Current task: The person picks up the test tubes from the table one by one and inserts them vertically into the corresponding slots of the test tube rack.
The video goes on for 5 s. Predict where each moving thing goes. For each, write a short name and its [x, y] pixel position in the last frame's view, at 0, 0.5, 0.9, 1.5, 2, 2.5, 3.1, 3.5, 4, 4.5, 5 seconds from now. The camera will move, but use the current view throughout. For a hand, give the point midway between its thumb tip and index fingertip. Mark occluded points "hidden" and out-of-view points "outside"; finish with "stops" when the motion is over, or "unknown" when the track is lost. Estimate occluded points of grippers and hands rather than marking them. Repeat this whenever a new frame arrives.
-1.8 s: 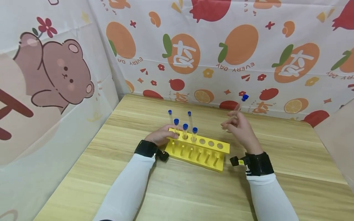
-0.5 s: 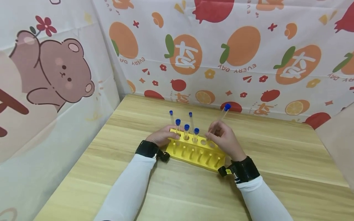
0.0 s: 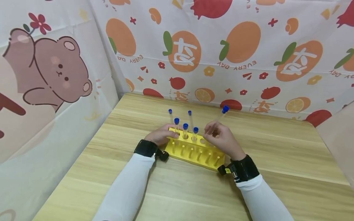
clear test tube with blue cap: [215, 124] [214, 125] [212, 127] [211, 128] [210, 128] [208, 132] [208, 132] [208, 131] [208, 131] [207, 133] [206, 136]

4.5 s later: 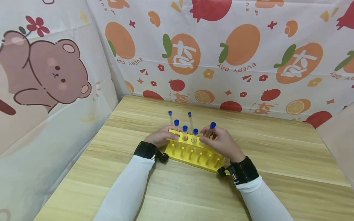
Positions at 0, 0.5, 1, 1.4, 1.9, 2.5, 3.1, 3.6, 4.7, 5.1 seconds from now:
left hand: [171, 137] [171, 138] [171, 138] [171, 137] [171, 138] [172, 137] [173, 136] [171, 134] [169, 130] [169, 130]

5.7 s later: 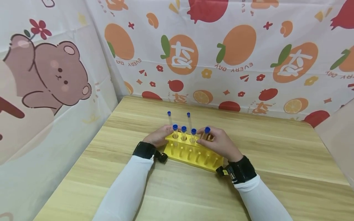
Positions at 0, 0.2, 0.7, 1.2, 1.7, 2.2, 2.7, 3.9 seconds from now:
clear test tube with blue cap: [170, 121] [170, 121] [170, 121] [170, 121] [170, 121] [170, 121] [172, 121] [159, 126]
left hand: [169, 130] [169, 130] [171, 127] [160, 117] [159, 122] [162, 131] stops

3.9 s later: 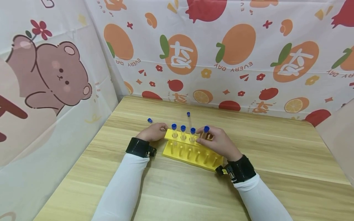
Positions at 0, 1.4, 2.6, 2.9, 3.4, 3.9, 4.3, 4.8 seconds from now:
clear test tube with blue cap: [159, 126] [180, 96] [231, 113] [226, 119] [219, 122] [216, 126] [215, 129] [213, 131]
left hand: [160, 133] [163, 111] [156, 118] [162, 118] [176, 134] stops
right hand: [187, 138] [187, 139] [217, 112] [215, 113] [205, 121] [202, 127] [201, 130] [200, 132]

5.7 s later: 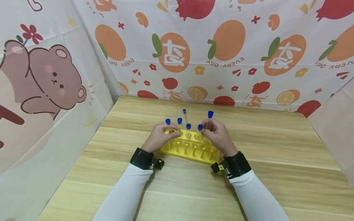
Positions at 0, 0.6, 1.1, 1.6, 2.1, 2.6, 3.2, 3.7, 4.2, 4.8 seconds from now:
clear test tube with blue cap: [207, 128] [207, 128] [207, 129] [207, 133] [207, 133] [206, 134] [208, 135] [207, 137] stops

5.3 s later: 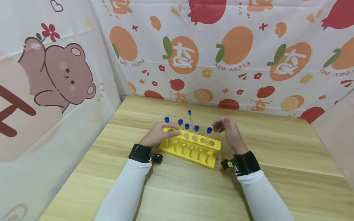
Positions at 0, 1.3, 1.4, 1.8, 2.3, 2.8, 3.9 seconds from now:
clear test tube with blue cap: [191, 120] [204, 126] [206, 127] [212, 125] [223, 117] [227, 114] [213, 132]
right hand: [210, 122] [200, 132] [202, 130] [207, 130] [213, 122] [213, 117] [199, 129]

